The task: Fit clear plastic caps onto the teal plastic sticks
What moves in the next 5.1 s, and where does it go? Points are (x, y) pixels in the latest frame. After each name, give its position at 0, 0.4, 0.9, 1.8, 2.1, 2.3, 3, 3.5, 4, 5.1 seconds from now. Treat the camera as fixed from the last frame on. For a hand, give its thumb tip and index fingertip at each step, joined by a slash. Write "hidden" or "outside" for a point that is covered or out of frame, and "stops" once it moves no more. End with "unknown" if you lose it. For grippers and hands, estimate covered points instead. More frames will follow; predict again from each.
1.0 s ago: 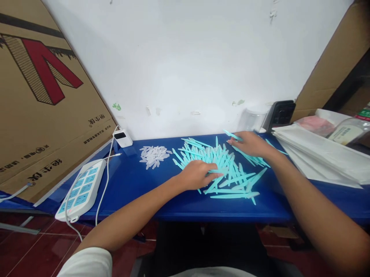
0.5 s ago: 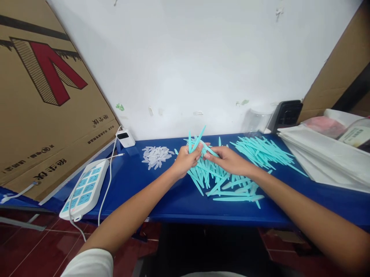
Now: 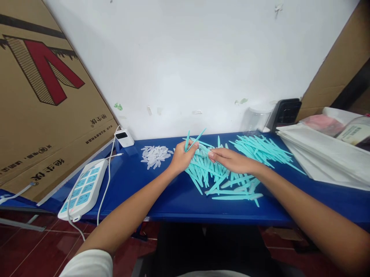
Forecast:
small bunch of teal plastic sticks: (192, 142) (195, 143) (198, 146) (194, 137) (173, 126) (167, 131) (162, 138) (180, 145) (183, 145) (198, 146)
teal plastic stick: (213, 155) (214, 163) (222, 169) (214, 160) (223, 161) (228, 140) hidden hidden hidden hidden
teal plastic stick: hidden hidden hidden hidden hidden hidden hidden (229, 159) (231, 143) (212, 164)
left hand: (199, 142)/(194, 152) (200, 144)/(195, 157) (205, 147)/(197, 161) (201, 142)/(194, 155) (182, 130)/(177, 143) (168, 132)/(163, 142) (167, 140)/(158, 143) (182, 146)/(176, 147) (185, 146)/(180, 148) (204, 149)/(197, 162)
right hand: (208, 154)/(215, 164) (209, 154)/(219, 171) (207, 158)/(221, 173) (209, 155)/(218, 167) (215, 152)/(224, 164) (229, 142)/(234, 151) (238, 155)/(256, 160) (226, 162)/(241, 168) (229, 146)/(234, 150) (207, 168)/(208, 172)

